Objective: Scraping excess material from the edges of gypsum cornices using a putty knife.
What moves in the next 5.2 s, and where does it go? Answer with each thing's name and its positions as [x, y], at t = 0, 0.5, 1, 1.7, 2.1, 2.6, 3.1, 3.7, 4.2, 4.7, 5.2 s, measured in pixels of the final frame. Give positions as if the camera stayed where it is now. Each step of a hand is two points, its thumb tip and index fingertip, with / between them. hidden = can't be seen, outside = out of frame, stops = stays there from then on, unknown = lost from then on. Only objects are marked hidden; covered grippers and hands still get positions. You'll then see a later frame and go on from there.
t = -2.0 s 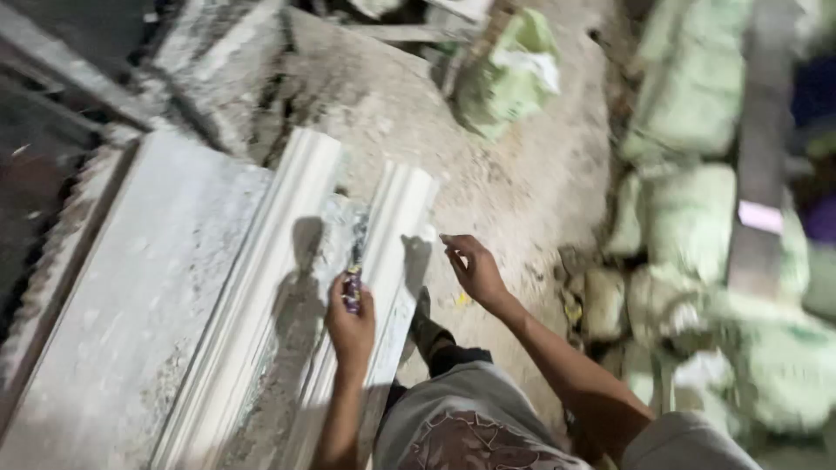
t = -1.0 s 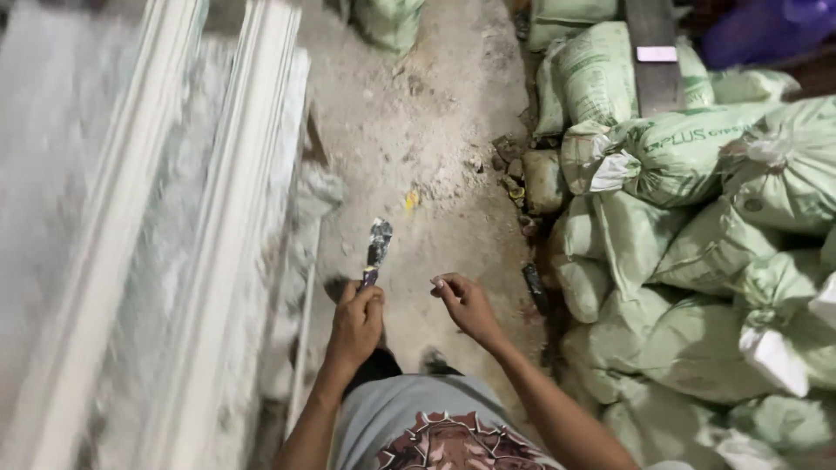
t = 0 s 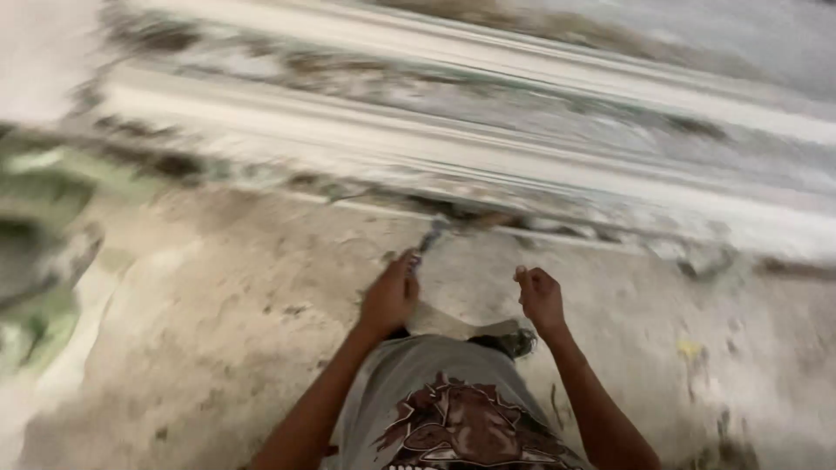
putty knife with purple handle: [423, 247] [262, 298] [246, 216] [189, 227] [168, 223] [212, 183] [174, 190] [161, 194] [139, 195] [138, 193] [149, 193]
left hand: [413, 284]/[412, 260] [277, 317]/[261, 305] [264, 236]/[248, 225] [199, 248]/[190, 237] [178, 235]/[168, 220] [182, 199]/[188, 183] [146, 199]/[141, 178] [147, 205]/[146, 189] [127, 208]/[128, 196] [123, 208]/[126, 199] [137, 206]/[143, 199]
right hand: [520, 269]/[516, 286] [357, 237]/[354, 231] [356, 183]/[353, 185] [261, 185]/[270, 190] [239, 183]/[245, 173] [218, 198]/[214, 174] [211, 200]/[208, 193] [188, 200]/[182, 191] [154, 199]/[152, 192] [156, 197]/[150, 191] [163, 200]/[160, 191]

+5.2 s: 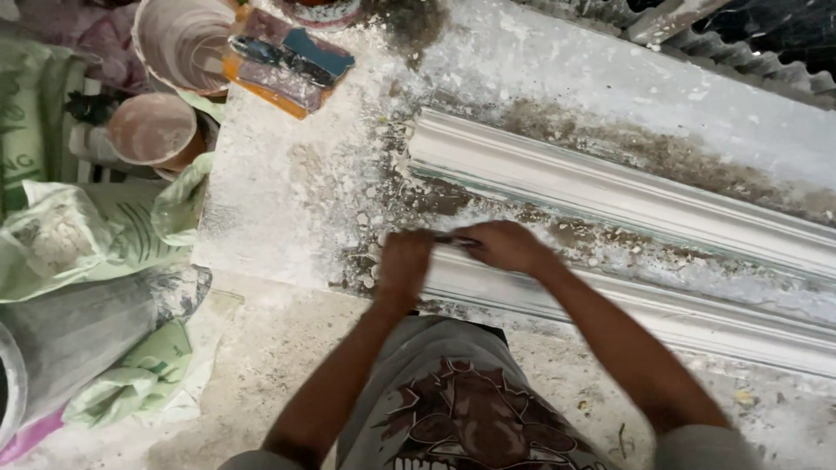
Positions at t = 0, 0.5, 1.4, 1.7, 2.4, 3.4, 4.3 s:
putty knife with purple handle: [440, 239] [387, 214] [414, 206] [423, 212] [435, 218] [474, 227] [497, 241]
left hand: [424, 249]/[428, 241] [402, 217]/[413, 225] [389, 201]/[403, 193] [401, 211]/[415, 203] [415, 221]/[425, 208] [456, 228]/[462, 221] [482, 243]/[484, 235]
right hand: [464, 253]/[451, 239] [408, 263]/[409, 222] [541, 278]/[584, 243] [539, 279]/[579, 244] [535, 284]/[575, 250] [527, 287]/[566, 252] [526, 288]/[558, 249]

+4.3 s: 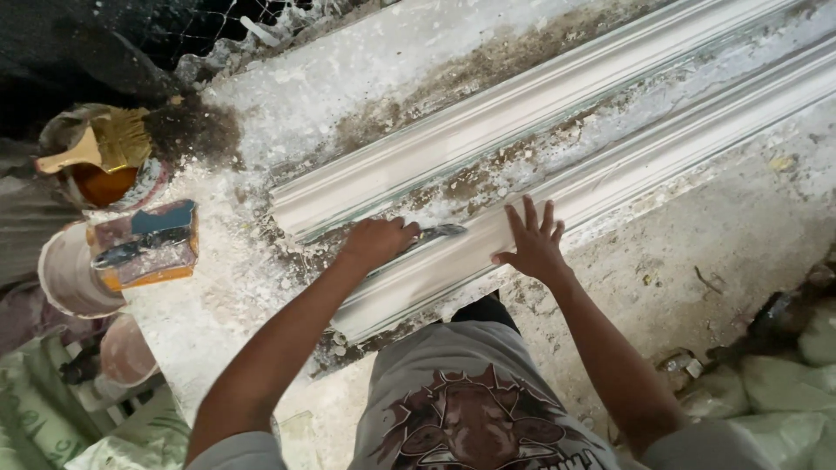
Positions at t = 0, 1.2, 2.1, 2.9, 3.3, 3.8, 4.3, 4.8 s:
putty knife with purple handle: [423, 235] [446, 223] [422, 220] [467, 178] [524, 162] [551, 158] [530, 175] [547, 169]
left hand: [407, 244]/[410, 234] [430, 234]/[432, 226] [411, 224]/[414, 214] [451, 187]/[455, 175] [511, 170]/[511, 163] [534, 168]/[532, 164] [520, 175]/[516, 172] [531, 176]/[529, 170]
right hand: [489, 260]/[510, 205] [486, 264]/[506, 207] [551, 233]/[573, 179] [554, 219]/[585, 169] [561, 217]/[607, 167] [566, 221]/[610, 170] [574, 223]/[639, 184] [679, 191]/[691, 190]

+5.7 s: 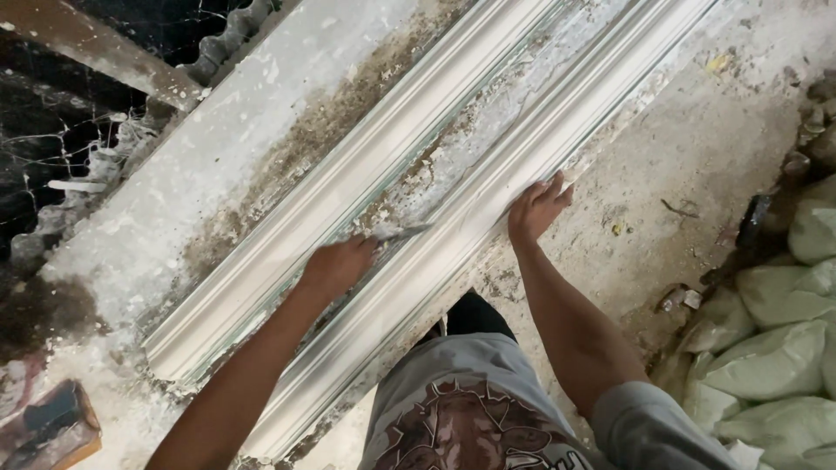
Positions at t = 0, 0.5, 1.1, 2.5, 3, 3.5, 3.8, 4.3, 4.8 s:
putty knife with purple handle: [388, 240] [415, 221] [410, 226] [426, 203] [416, 209] [405, 221] [414, 206] [426, 197] [437, 192]
left hand: [372, 261]/[369, 250] [398, 239]/[397, 229] [396, 245]/[394, 229] [413, 224]/[415, 211] [406, 227]/[402, 220] [390, 241]/[392, 230] [397, 226]/[396, 223] [412, 213]/[411, 207] [425, 209]/[420, 198]
right hand: [546, 180]/[562, 173] [542, 183]/[563, 170] [483, 196]/[485, 177] [467, 213]/[474, 187] [449, 219]/[461, 190] [447, 222]/[460, 196] [441, 230]/[455, 199] [445, 235]/[460, 205] [446, 242]/[464, 214]

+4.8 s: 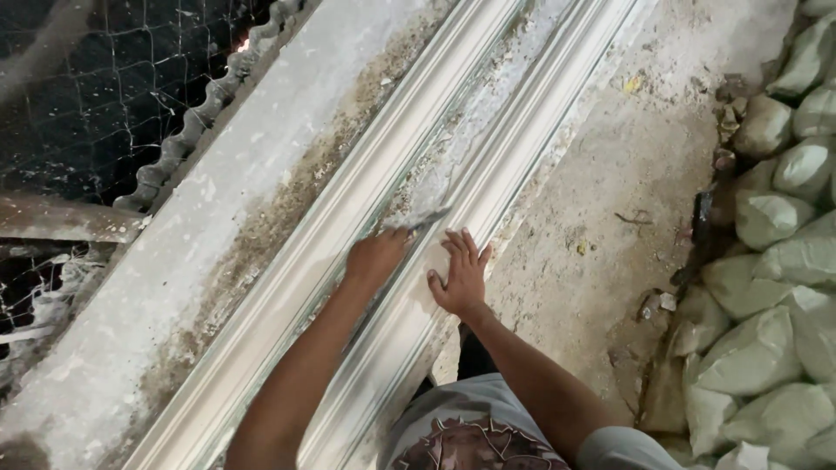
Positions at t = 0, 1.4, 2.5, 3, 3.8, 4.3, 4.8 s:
putty knife with purple handle: [415, 227] [513, 201] [494, 229] [513, 195] [480, 224] [488, 213] [506, 216]
left hand: [407, 244]/[401, 234] [506, 221]/[505, 210] [482, 249]/[477, 236] [501, 217]/[494, 209] [468, 253]/[471, 223] [466, 244]/[487, 211] [501, 239]/[496, 215]
right hand: [430, 272]/[444, 243] [583, 176]/[573, 160] [580, 176]/[578, 156] [575, 176]/[577, 155] [580, 175]/[583, 153] stops

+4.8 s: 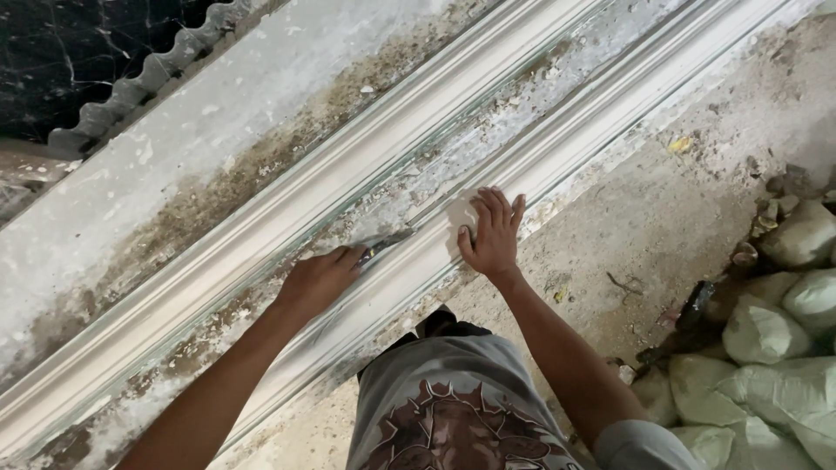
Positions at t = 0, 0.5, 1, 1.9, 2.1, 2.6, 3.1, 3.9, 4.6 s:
putty knife with purple handle: [372, 249] [375, 241] [431, 203] [459, 170] [433, 193] [455, 175] [461, 164] [350, 264] [345, 246]
left hand: [359, 272]/[364, 245] [362, 258]/[371, 237] [413, 218]/[412, 213] [439, 183]/[442, 183] [421, 207]/[422, 198] [439, 189]/[450, 175] [447, 177]/[450, 166] [338, 287]/[344, 261] [335, 265]/[344, 245]
right hand: [465, 224]/[474, 201] [466, 224]/[477, 199] [466, 223]/[478, 199] [460, 224]/[472, 199] [458, 227]/[468, 201] [460, 225]/[470, 201] [455, 234]/[464, 208] [454, 240]/[464, 216] [459, 266]/[459, 249]

